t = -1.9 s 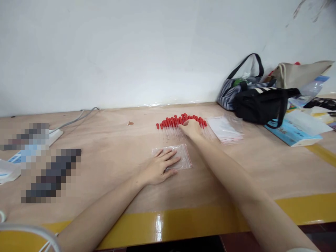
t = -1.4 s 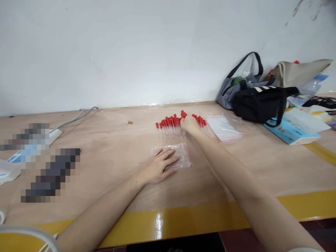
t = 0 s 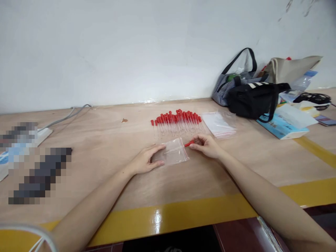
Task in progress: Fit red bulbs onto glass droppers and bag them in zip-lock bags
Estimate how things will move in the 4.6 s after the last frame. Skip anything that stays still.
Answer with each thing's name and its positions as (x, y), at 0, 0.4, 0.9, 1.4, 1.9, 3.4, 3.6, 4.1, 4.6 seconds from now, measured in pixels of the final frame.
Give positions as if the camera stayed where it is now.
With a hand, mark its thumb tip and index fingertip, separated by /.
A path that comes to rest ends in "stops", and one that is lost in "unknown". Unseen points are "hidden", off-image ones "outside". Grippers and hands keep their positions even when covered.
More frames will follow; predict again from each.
glass dropper with red bulb: (182, 148) (178, 152) (173, 153) stops
glass dropper with red bulb: hidden hidden hidden hidden (185, 118) (187, 142) (181, 145) (173, 147) (174, 149)
left hand: (163, 162)/(167, 147) (166, 162)/(170, 148) (166, 164)/(171, 151) (159, 156)/(165, 151) (160, 155)/(161, 152) (161, 155)/(163, 146) (161, 155)/(163, 145) (161, 155)/(164, 147) (162, 159)/(165, 149)
right hand: (189, 146)/(191, 143) (186, 153)/(188, 149) (185, 154)/(187, 149) (186, 146)/(183, 148) (183, 116)/(184, 114) (195, 140)/(194, 137) (189, 146)/(189, 141) (189, 141)/(187, 139) (178, 112)/(180, 109)

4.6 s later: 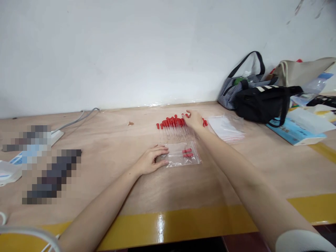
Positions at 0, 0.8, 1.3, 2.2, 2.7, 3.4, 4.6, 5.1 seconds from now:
glass dropper with red bulb: (188, 122) (211, 138) (209, 139) (181, 151) stops
glass dropper with red bulb: hidden hidden hidden hidden (194, 122) (212, 125) (181, 149) (179, 149)
right hand: (183, 116)/(186, 113) (218, 124)/(221, 128) (218, 125)/(221, 129) (191, 146)/(193, 145) (190, 117)/(189, 114) (214, 111)/(218, 113) (196, 149)/(197, 148) (195, 147)/(191, 143)

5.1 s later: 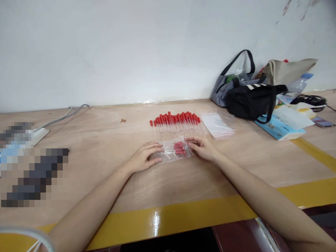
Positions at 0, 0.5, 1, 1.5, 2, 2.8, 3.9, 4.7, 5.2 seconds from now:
glass dropper with red bulb: hidden (188, 121) (195, 122) (198, 135) (195, 137) (185, 144) (173, 149) hidden hidden
right hand: (187, 144)/(184, 140) (186, 121)/(185, 120) (194, 119)/(200, 110) (196, 133)/(203, 123) (194, 135)/(201, 128) (189, 145)/(190, 144) (186, 146)/(187, 138) (189, 152)/(190, 152) (186, 153)/(184, 152)

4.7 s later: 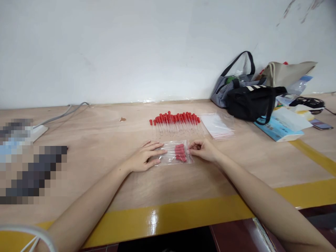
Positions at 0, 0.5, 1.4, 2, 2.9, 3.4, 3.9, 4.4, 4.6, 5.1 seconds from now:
clear zip-lock bag: (173, 153) (173, 152) (156, 155) (115, 146) (115, 142) (118, 134) (125, 131) stops
clear zip-lock bag: hidden hidden (217, 124) (215, 125) (214, 125) (203, 121) (159, 162) stops
glass dropper with red bulb: (152, 129) (152, 129) (152, 129) (152, 129) (152, 129) (152, 129) (147, 128) (150, 127) (158, 131) (187, 144)
left hand: (160, 161)/(167, 152) (160, 161)/(167, 151) (169, 172)/(168, 152) (121, 155)/(129, 146) (148, 130)/(145, 132) (131, 128)/(123, 127) (149, 131)/(147, 133) (150, 129)/(146, 131) (157, 130)/(153, 132) (171, 165)/(174, 150)
right hand: (188, 152)/(189, 152) (185, 153)/(184, 152) (187, 146)/(184, 144) (220, 130)/(218, 129) (221, 127)/(220, 126) (201, 135)/(196, 133) (180, 160)/(173, 163) (188, 147)/(181, 146) (185, 142)/(183, 136) (196, 131)/(195, 133)

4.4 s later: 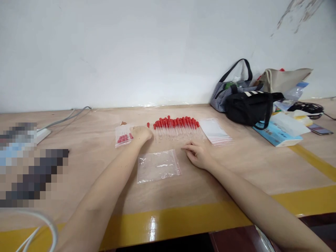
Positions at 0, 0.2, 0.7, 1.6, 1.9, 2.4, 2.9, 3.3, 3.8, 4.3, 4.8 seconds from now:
clear zip-lock bag: (158, 166) (158, 166) (160, 165) (172, 155) (171, 156) (175, 153) (175, 154) stops
glass dropper with red bulb: (150, 131) (158, 135) (186, 148) (181, 151) (178, 150) (178, 151) (173, 155) stops
glass dropper with red bulb: hidden hidden hidden hidden hidden hidden hidden hidden (176, 127) (186, 133) (198, 140)
left hand: (150, 133)/(146, 135) (157, 134)/(153, 136) (170, 170)/(173, 154) (173, 163)/(175, 150) (173, 163)/(176, 149) (164, 162)/(169, 149) (165, 163)/(168, 151) (164, 162)/(169, 151) (165, 165)/(169, 151) (165, 164)/(169, 151) (165, 164)/(168, 148)
right hand: (187, 151)/(181, 150) (184, 146)/(182, 140) (195, 136)/(194, 137) (187, 150)/(187, 147) (183, 150)/(182, 147) (188, 152)/(185, 146) (184, 154)/(183, 155) (189, 141)/(188, 141) (177, 127)/(178, 121) unknown

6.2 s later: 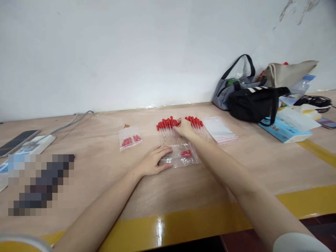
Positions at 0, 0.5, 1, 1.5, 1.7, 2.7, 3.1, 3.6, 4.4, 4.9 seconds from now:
glass dropper with red bulb: (179, 127) (186, 123) (205, 137) (208, 137) (208, 138) (199, 141) (179, 150) stops
glass dropper with red bulb: hidden hidden hidden hidden hidden hidden hidden hidden (206, 132) (199, 139)
right hand: (176, 127)/(177, 124) (184, 122)/(185, 117) (203, 134)/(211, 128) (213, 133)/(218, 129) (210, 135)/(215, 131) (205, 137)/(209, 135) (191, 148)/(189, 147) (194, 132)/(193, 131) (205, 130)/(211, 120) (199, 136)/(205, 135)

